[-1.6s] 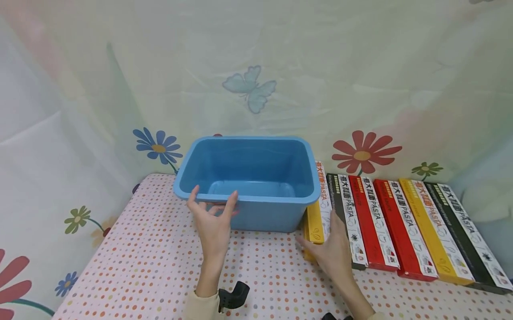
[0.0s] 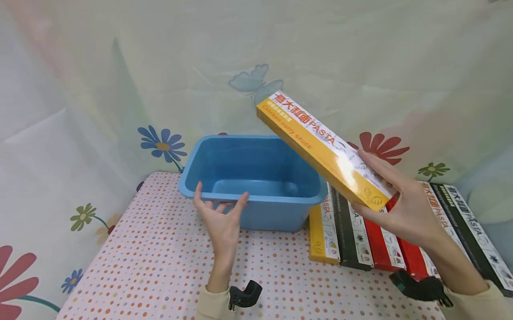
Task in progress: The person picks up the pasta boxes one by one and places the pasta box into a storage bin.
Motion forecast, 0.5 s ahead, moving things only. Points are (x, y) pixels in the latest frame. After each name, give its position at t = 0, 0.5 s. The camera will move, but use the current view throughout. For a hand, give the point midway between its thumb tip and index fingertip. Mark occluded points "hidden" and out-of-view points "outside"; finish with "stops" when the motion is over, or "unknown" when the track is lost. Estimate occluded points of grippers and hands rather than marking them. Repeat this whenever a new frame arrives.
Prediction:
yellow pasta box: (325, 149) (261, 166)
right hand: (366, 182) (299, 172)

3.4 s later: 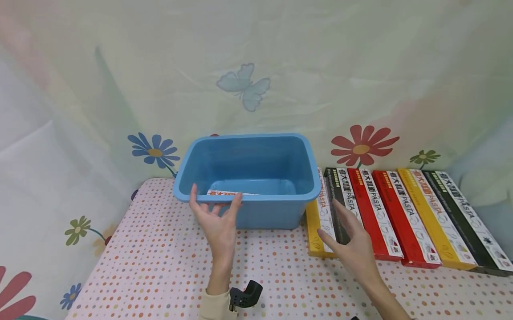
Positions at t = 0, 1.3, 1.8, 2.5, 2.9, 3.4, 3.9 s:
yellow pasta box: (319, 217) (319, 217) (316, 219) (317, 219) (333, 209) (349, 173) (280, 155)
right hand: (337, 214) (330, 232) (328, 235) (334, 234) (351, 229) (381, 204) (323, 165)

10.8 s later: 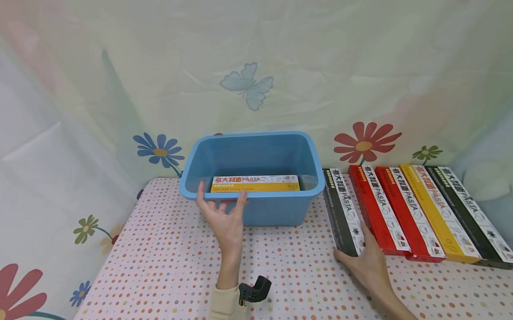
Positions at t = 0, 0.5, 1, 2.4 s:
black pasta box: (344, 212) (346, 216) (383, 190) (252, 181)
right hand: (360, 236) (370, 237) (414, 215) (285, 176)

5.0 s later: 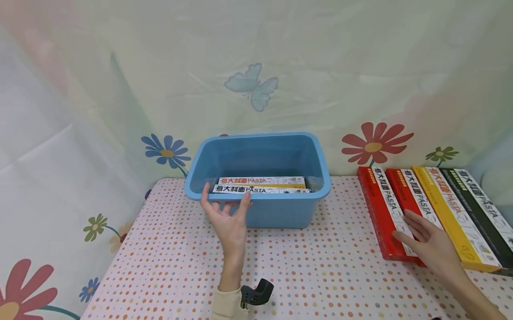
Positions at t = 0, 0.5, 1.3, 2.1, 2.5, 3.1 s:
red pasta box: (387, 212) (383, 212) (376, 214) (391, 194) (342, 151) (259, 159)
right hand: (412, 216) (403, 229) (400, 234) (425, 213) (386, 168) (288, 154)

